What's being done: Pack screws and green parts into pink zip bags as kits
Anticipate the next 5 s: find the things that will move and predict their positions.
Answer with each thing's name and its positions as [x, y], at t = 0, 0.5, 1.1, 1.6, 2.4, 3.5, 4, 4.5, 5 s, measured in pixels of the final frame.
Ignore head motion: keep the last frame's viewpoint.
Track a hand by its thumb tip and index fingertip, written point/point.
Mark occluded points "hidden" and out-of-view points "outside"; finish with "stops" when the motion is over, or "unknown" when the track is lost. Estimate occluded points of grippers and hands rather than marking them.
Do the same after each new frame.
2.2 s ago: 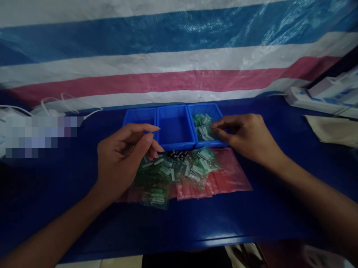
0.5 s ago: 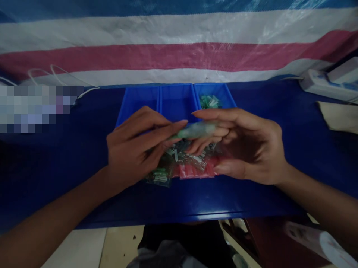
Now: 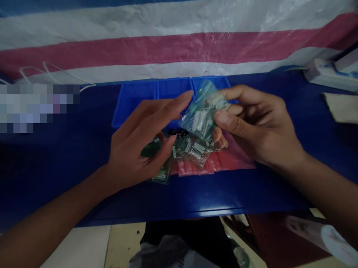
green bag of anchors and screws: [202, 113] [183, 128] [215, 86] [208, 99] [208, 99] hidden hidden hidden hidden
green bag of anchors and screws: [196, 151] [196, 151] [196, 151] [196, 151] [189, 158] [192, 124] [196, 127] [199, 137] [192, 131]
left hand: [174, 134]/[201, 107] [180, 127]/[177, 112] [156, 102]/[159, 103] [148, 107]/[158, 108] [149, 110]/[163, 109] [177, 131]/[186, 137] [183, 132]/[184, 135] [170, 135]/[194, 132] [187, 131]/[177, 145]
right hand: [208, 120]/[207, 107] [205, 134]/[191, 107] [219, 90]/[224, 72] [212, 104]/[204, 109] [193, 167]/[175, 149] [195, 146]/[194, 129] [195, 138]/[204, 144] [197, 143]/[218, 155] [199, 140]/[187, 110]

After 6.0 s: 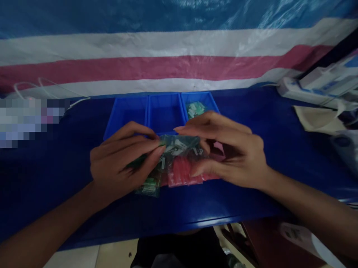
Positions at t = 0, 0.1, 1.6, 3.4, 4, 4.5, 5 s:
green bag of anchors and screws: [182, 147] [176, 145] [195, 118] hidden hidden hidden hidden
green bag of anchors and screws: hidden hidden [158, 161] [172, 137] [207, 107] [197, 113] [197, 113]
left hand: [164, 144]/[171, 152] [164, 142]/[175, 147] [151, 130]/[164, 131] [163, 141]/[165, 136] [156, 130]/[156, 108] [146, 121]/[149, 116] [144, 122]/[151, 110]
right hand: [182, 170]/[170, 139] [188, 145]/[172, 134] unknown

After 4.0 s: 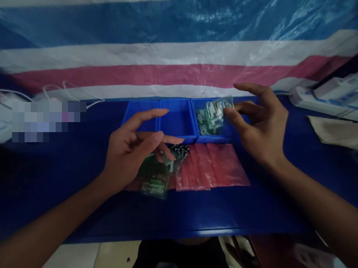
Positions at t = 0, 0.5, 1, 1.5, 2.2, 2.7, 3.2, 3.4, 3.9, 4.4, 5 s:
green bag of anchors and screws: [217, 113] [207, 119] [207, 119] [207, 119] [207, 119] hidden hidden hidden hidden hidden hidden
green bag of anchors and screws: [167, 164] [167, 164] [167, 164] [167, 164] [170, 157] [185, 147] [191, 146] [188, 156] [188, 159] [212, 109] [205, 117]
left hand: [169, 133]/[169, 112] [160, 124]/[161, 119] [158, 125]/[164, 114] [163, 129]/[167, 117] [153, 129]/[168, 124] [179, 150]/[185, 143] [172, 148]/[191, 138] [176, 146]/[188, 151] [183, 151]/[184, 124] [163, 132]/[167, 130] [140, 115]/[148, 113]
right hand: [222, 112]/[227, 93] [206, 125]/[201, 119] [193, 171]/[179, 154] [181, 193]/[173, 172] [192, 160]/[182, 157] [202, 157]/[194, 137] [199, 150]/[198, 130] [203, 151]/[195, 128] [203, 154]/[189, 154] [222, 108]/[217, 107] [200, 141]/[192, 130]

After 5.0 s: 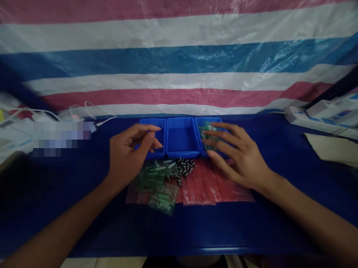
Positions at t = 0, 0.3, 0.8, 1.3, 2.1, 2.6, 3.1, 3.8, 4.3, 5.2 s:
green bag of anchors and screws: [161, 168] [161, 168] [189, 148] [194, 166] [194, 161] [216, 127] [209, 136] [209, 136] [209, 136] hidden
green bag of anchors and screws: [163, 199] [163, 199] [163, 199] [163, 199] [163, 199] [163, 199] [163, 199] [164, 202] [186, 166] [201, 158]
left hand: [156, 133]/[162, 131] [160, 138]/[168, 138] [172, 152]/[187, 146] [190, 162]/[188, 142] [188, 156]/[187, 162] [166, 130]/[168, 136] [162, 140]/[165, 142] [166, 157]/[172, 148] [165, 154]/[179, 145] [173, 163]/[191, 152]
right hand: [206, 156]/[199, 146] [177, 224]/[168, 184] [209, 166]/[198, 154] [203, 170]/[194, 167] [207, 168]/[205, 155] [218, 121]/[217, 115] [206, 139]/[201, 133] [172, 209]/[159, 205] [197, 177]/[192, 181] [201, 164]/[202, 149]

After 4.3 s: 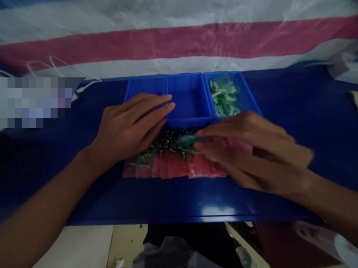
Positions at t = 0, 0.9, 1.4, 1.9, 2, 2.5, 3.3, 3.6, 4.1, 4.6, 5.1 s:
green bag of anchors and screws: [190, 138] [218, 124] [201, 127] [191, 134] [192, 131] [218, 124] [227, 97] [232, 94] [232, 94] hidden hidden
green bag of anchors and screws: [148, 151] [148, 151] [148, 151] [148, 151] [148, 151] [148, 151] [148, 151] [190, 164] [209, 143] [202, 129] [194, 115]
left hand: [162, 125]/[180, 110] [172, 135]/[202, 115] [178, 130]/[195, 99] [184, 132]/[191, 134] [189, 132]/[191, 127] [178, 138]/[202, 123] [152, 101]/[164, 102] [153, 104]/[165, 105] [183, 142]/[213, 138] [173, 124]/[198, 111] [186, 126]/[180, 99]
right hand: [205, 152]/[199, 157] [216, 134]/[222, 109] [212, 132]/[216, 125] [217, 136]/[210, 117] [216, 133]/[206, 122] [218, 121]/[211, 103] [224, 95]/[223, 87] [193, 173]/[177, 157] [218, 148]/[212, 127] [214, 140]/[218, 92] [210, 143]/[192, 139]

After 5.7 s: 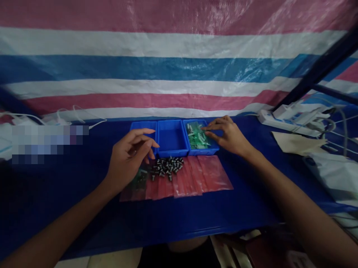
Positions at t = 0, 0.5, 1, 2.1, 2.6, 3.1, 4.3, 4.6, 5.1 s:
green bag of anchors and screws: [139, 182] [139, 182] [139, 187] [178, 163] [175, 154] [200, 120] [196, 133] stops
small black screw: hidden hidden hidden hidden hidden hidden hidden [192, 175] [168, 133]
left hand: [154, 140]/[154, 134] [153, 142]/[159, 142] [151, 141]/[157, 141] [174, 166]/[183, 153] [167, 150]/[168, 149] [164, 146]/[166, 134] [161, 154]/[169, 154] stops
right hand: [206, 128]/[201, 127] [186, 168]/[185, 160] [148, 221]/[144, 203] [184, 167]/[183, 164] [191, 158]/[181, 153] [200, 124]/[200, 116] [183, 167]/[177, 170] [183, 172]/[182, 172] [180, 167]/[174, 167]

